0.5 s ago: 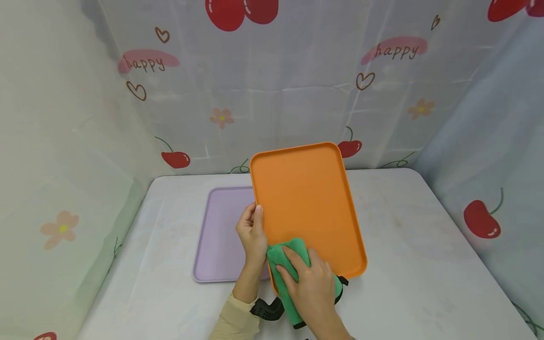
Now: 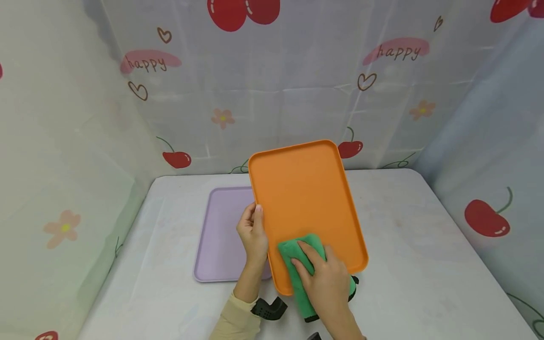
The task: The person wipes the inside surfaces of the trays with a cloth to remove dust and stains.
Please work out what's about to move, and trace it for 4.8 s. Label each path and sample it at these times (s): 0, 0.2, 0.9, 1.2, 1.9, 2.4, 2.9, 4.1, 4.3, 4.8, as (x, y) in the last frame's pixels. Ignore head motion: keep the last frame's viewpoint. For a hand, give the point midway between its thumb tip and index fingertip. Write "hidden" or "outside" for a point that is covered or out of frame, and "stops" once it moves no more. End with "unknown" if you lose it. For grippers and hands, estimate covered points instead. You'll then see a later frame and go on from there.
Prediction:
orange tray: (307, 212) (304, 213) (302, 217) (302, 213) (303, 207) (306, 211) (306, 218) (309, 218) (310, 220) (312, 224)
green cleaning cloth: (312, 273) (327, 270) (354, 267) (352, 266) (328, 273) (300, 289) (300, 297) (357, 290) (374, 287) (403, 274)
right hand: (297, 252) (312, 248) (346, 243) (344, 242) (314, 251) (283, 271) (281, 282) (335, 272) (353, 267) (387, 250)

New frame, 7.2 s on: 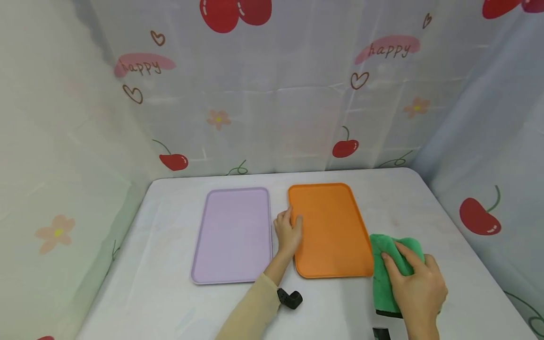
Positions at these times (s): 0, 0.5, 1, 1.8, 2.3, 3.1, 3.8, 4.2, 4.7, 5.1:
lavender tray: (235, 233) (235, 233) (235, 233) (235, 233) (235, 234) (235, 236) (238, 236) (242, 227) (269, 218) (283, 216)
green cleaning cloth: (400, 273) (401, 274) (398, 274) (389, 273) (386, 273) (380, 272) (375, 267) (377, 259) (367, 227) (345, 198)
left hand: (297, 210) (259, 210) (191, 212) (196, 224) (202, 230) (204, 227) (206, 224) (205, 214) (229, 202) (242, 202)
right hand: (393, 249) (394, 250) (391, 249) (382, 248) (378, 249) (373, 248) (368, 244) (371, 236) (361, 205) (338, 176)

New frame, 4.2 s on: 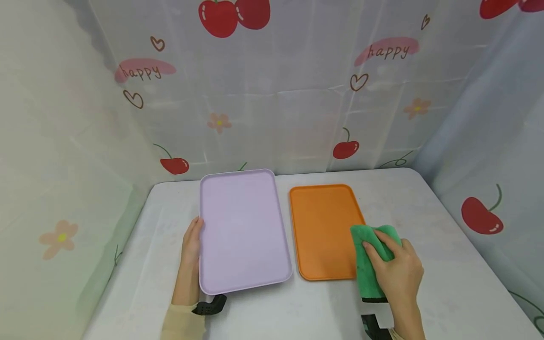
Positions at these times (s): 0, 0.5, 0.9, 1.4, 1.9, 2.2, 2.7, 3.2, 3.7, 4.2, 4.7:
lavender tray: (243, 230) (270, 220) (285, 218) (288, 217) (289, 218) (289, 218) (292, 219) (283, 216) stops
green cleaning cloth: (379, 261) (369, 229) (346, 199) (331, 180) (323, 177) (308, 179) (274, 181) (262, 182) (275, 180) (308, 181) (315, 184)
left hand: (206, 217) (230, 205) (243, 205) (248, 205) (249, 206) (249, 205) (250, 205) (242, 204) stops
right hand: (373, 237) (362, 207) (339, 177) (323, 158) (314, 154) (299, 156) (263, 159) (250, 161) (264, 160) (298, 159) (307, 162)

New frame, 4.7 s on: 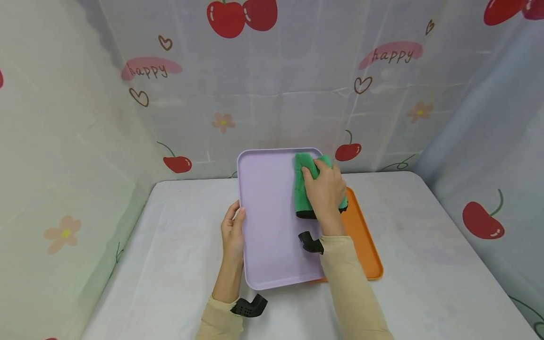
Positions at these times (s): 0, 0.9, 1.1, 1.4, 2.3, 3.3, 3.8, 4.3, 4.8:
green cleaning cloth: (318, 185) (282, 197) (270, 204) (270, 204) (298, 203) (321, 205) (301, 209) (273, 218) (274, 218)
right hand: (310, 163) (272, 177) (259, 184) (257, 186) (288, 182) (314, 183) (292, 187) (261, 197) (262, 198)

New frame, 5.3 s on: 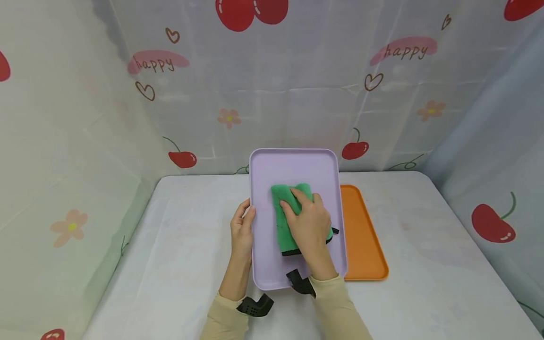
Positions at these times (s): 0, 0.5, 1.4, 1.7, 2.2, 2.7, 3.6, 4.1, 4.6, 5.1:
green cleaning cloth: (298, 217) (330, 215) (317, 217) (300, 220) (280, 227) (282, 228) (335, 225) (332, 226) (305, 231) (281, 240)
right hand: (288, 195) (324, 192) (309, 195) (290, 197) (266, 206) (268, 207) (328, 203) (325, 204) (295, 207) (266, 219)

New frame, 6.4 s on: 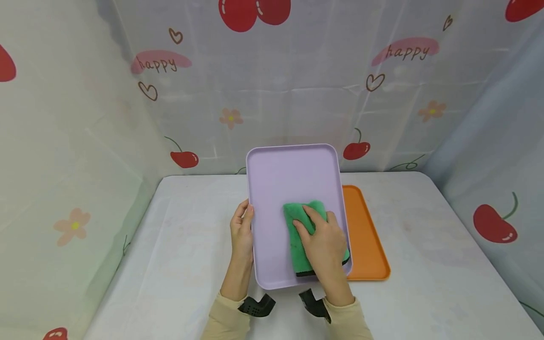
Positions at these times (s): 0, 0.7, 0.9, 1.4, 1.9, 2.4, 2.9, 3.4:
green cleaning cloth: (313, 237) (335, 236) (332, 237) (307, 243) (283, 250) (284, 250) (306, 248) (336, 244)
right hand: (301, 214) (328, 212) (324, 214) (296, 219) (266, 230) (268, 230) (293, 226) (328, 221)

